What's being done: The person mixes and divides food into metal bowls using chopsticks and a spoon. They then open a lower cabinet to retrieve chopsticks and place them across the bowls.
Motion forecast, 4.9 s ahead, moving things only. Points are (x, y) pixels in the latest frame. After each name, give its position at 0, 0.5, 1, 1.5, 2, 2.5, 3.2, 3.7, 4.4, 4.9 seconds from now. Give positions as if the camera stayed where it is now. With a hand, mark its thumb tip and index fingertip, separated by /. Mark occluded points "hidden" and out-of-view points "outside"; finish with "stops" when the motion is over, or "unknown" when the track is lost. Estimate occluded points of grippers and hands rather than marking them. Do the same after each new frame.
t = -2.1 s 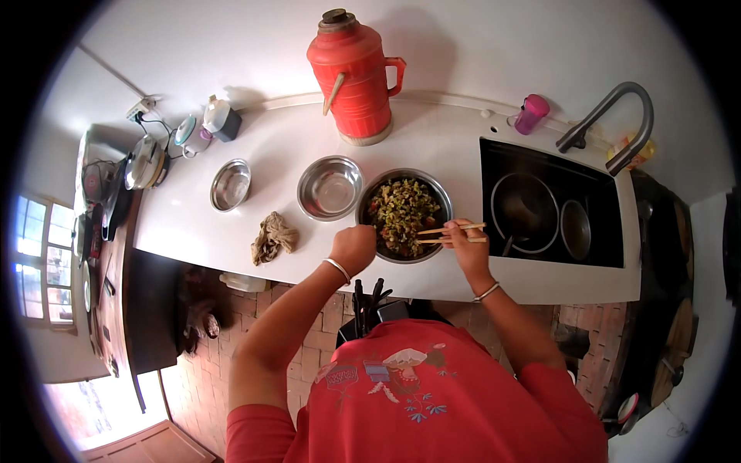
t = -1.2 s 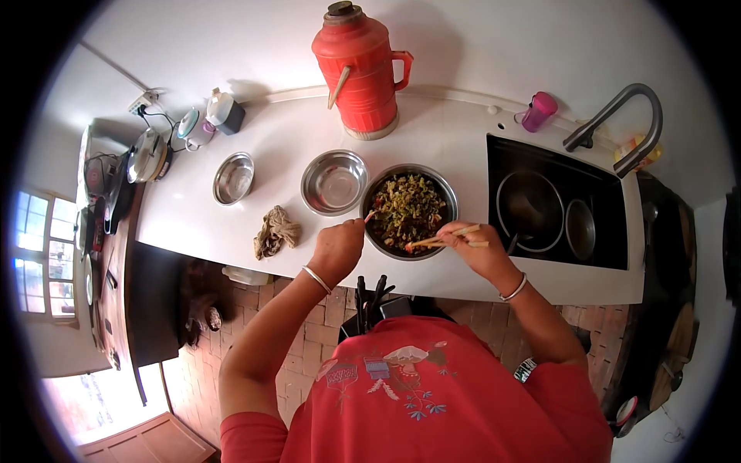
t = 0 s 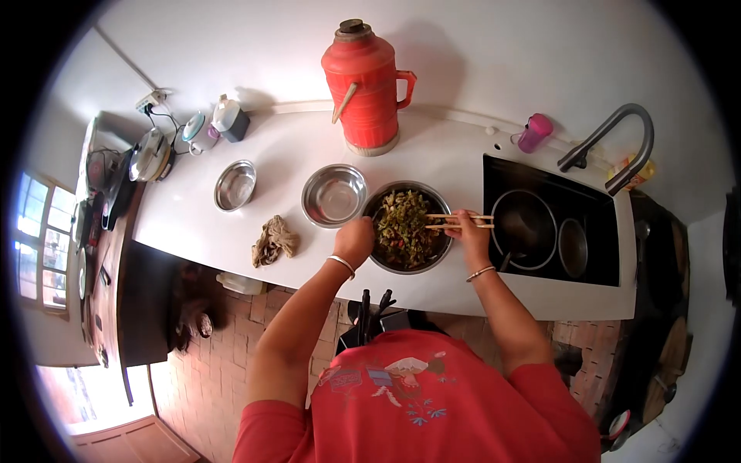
pair of wooden chopsticks: (460, 221) (448, 213) (461, 235) (456, 221) (464, 212) (457, 206) (460, 222) (474, 220) (450, 210) (468, 231)
metal spoon: (370, 217) (382, 218) (370, 230) (386, 214) (367, 204) (370, 212) (376, 222) (360, 220) (385, 216) (367, 223)
left hand: (366, 229)/(366, 232) (366, 235)/(365, 235) (361, 242)/(359, 245) (372, 235)/(371, 235) (354, 223)/(354, 223) (371, 222)/(370, 225) (359, 243)/(359, 237) (347, 241)/(347, 240) (372, 234)/(369, 237) (349, 245)/(350, 245)
right hand: (461, 210)/(455, 212) (448, 206)/(444, 205) (463, 225)/(457, 227) (449, 211)/(444, 212) (464, 207)/(463, 207) (461, 196)/(454, 198) (456, 214)/(452, 214) (475, 208)/(471, 209) (447, 201)/(443, 201) (464, 219)/(462, 221)

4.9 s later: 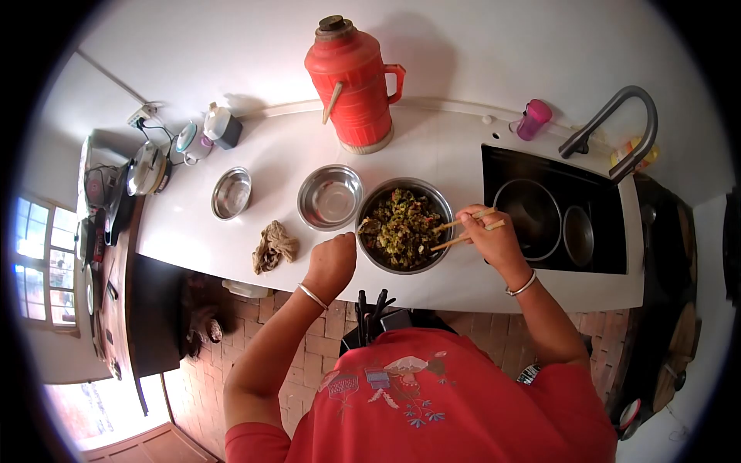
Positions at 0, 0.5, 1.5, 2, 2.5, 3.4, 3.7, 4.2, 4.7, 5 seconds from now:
pair of wooden chopsticks: (467, 229) (445, 247) (461, 224) (457, 227) (450, 213) (439, 238) (447, 229) (447, 246) (436, 225) (427, 221)
metal spoon: (362, 226) (363, 221) (365, 213) (370, 217) (375, 221) (378, 230) (371, 237) (362, 232) stops
left hand: (346, 249)/(347, 249) (367, 256)/(366, 260) (351, 236)/(352, 233) (369, 236)/(366, 239) (367, 237)/(364, 236) (357, 246)/(360, 248) (355, 249)/(356, 252) (347, 248)/(348, 250) (342, 256)/(344, 254) (346, 257)/(348, 254)
right hand: (462, 217)/(461, 218) (448, 236)/(441, 237) (458, 216)/(456, 213) (459, 215)/(452, 217) (447, 203)/(441, 203) (445, 229)/(436, 229) (457, 223)/(449, 221) (449, 241)/(444, 239) (439, 225)/(436, 219) (421, 219)/(419, 215)

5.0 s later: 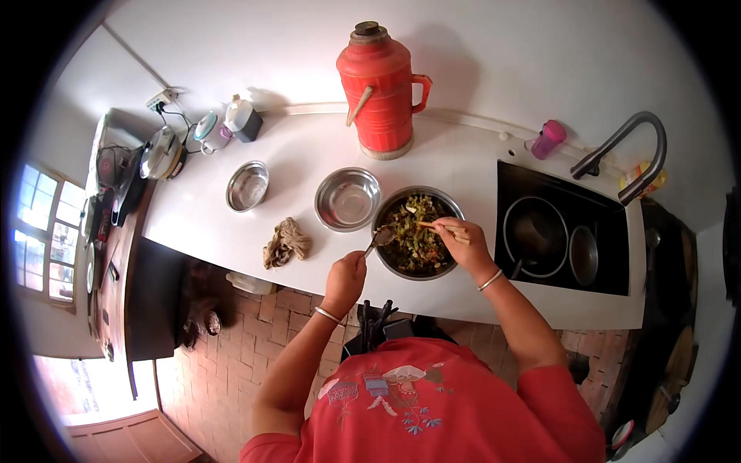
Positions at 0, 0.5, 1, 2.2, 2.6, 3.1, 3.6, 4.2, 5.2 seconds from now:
pair of wooden chopsticks: (443, 229) (421, 250) (458, 241) (566, 353) (468, 262) (439, 242) (451, 261) (475, 237) (466, 209)
right hand: (438, 227)/(437, 222) (414, 250)/(413, 246) (458, 232)/(453, 233) (594, 287)/(586, 313) (476, 254)/(472, 252) (439, 247)/(439, 240) (445, 261)/(444, 258) (474, 230)/(472, 229) (464, 203)/(464, 205)

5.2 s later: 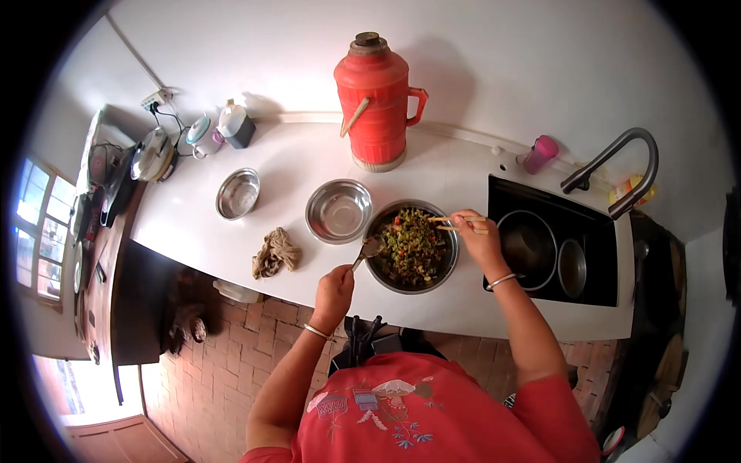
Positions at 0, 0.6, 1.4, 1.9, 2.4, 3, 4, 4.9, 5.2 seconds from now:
pair of wooden chopsticks: (459, 223) (460, 217) (458, 230) (467, 241) (460, 244) (451, 267) (446, 275) (459, 264) (447, 274)
metal spoon: (367, 250) (365, 246) (369, 246) (378, 246) (386, 245) (383, 257) stops
left hand: (350, 272)/(351, 270) (350, 267)/(350, 265) (355, 269)/(354, 270) (372, 257)/(368, 260) (377, 261)/(374, 259) (367, 272)/(368, 268) (368, 280)/(373, 282) (362, 278)/(367, 273) (366, 282)/(373, 275)
right hand: (457, 218)/(457, 220) (459, 210)/(458, 210) (460, 222)/(454, 224) (471, 232)/(465, 233) (463, 235)/(455, 235) (461, 262)/(453, 261) (465, 271)/(455, 270) (488, 263)/(476, 261) (470, 272)/(458, 269)

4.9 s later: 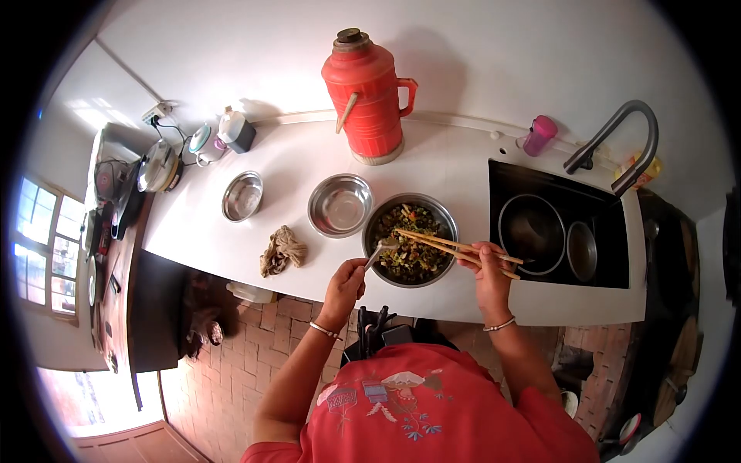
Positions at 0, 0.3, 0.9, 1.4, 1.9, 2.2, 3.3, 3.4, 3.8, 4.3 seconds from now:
pair of wooden chopsticks: (457, 250) (447, 260) (456, 249) (408, 286) hidden hidden (435, 201) (428, 211) (436, 223) (436, 234)
metal spoon: (382, 249) (385, 251) (379, 245) (365, 233) (366, 236) (365, 237) (365, 237) (366, 237) (369, 230) (370, 230)
right hand: (487, 247)/(475, 245) (469, 257)/(458, 255) (477, 241)/(468, 240) (403, 287)/(399, 280) (392, 285)/(385, 281) (415, 251)/(410, 239) (435, 195)/(434, 197) (424, 204)/(422, 207) (432, 216)/(428, 217) (433, 230)/(432, 226)

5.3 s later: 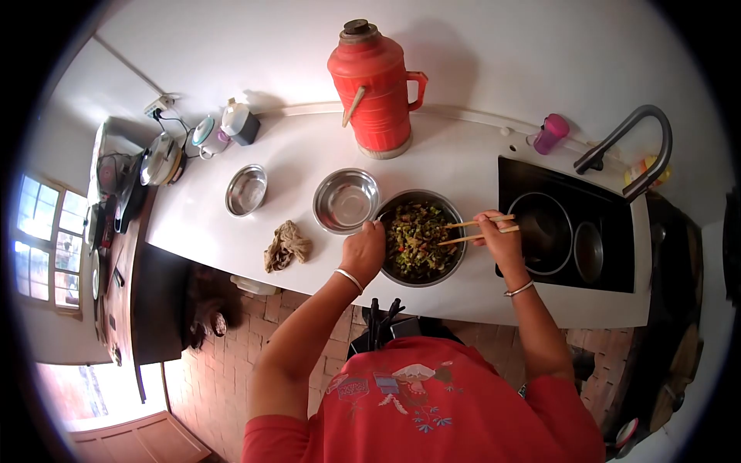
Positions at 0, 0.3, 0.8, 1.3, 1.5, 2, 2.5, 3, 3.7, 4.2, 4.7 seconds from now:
pair of wooden chopsticks: (479, 229) (469, 228) (467, 228) (463, 224) (467, 228) (457, 241) (461, 238) (458, 236) (403, 193) (366, 204) (471, 228)
metal spoon: (380, 218) (384, 224) (390, 234) (389, 237) (389, 238) (388, 241) (389, 235) (385, 236) (346, 206) (327, 194) (370, 209)
left hand: (376, 238)/(375, 227) (382, 240)/(382, 237) (384, 239)/(386, 234) (379, 238)/(380, 230) (373, 244)/(373, 239) (376, 250)/(379, 244) (377, 244)/(379, 239) (373, 243)/(377, 240) (326, 212)/(334, 207) (315, 216)/(319, 203) (352, 226)/(354, 220)
right hand: (480, 215)/(475, 218) (468, 216)/(461, 218) (469, 216)/(462, 217) (465, 212)/(459, 215) (473, 212)/(467, 216) (456, 228)/(449, 231) (464, 224)/(456, 226) (460, 222)/(452, 225) (408, 178)/(402, 184) (364, 203)/(364, 197) (480, 218)/(474, 219)

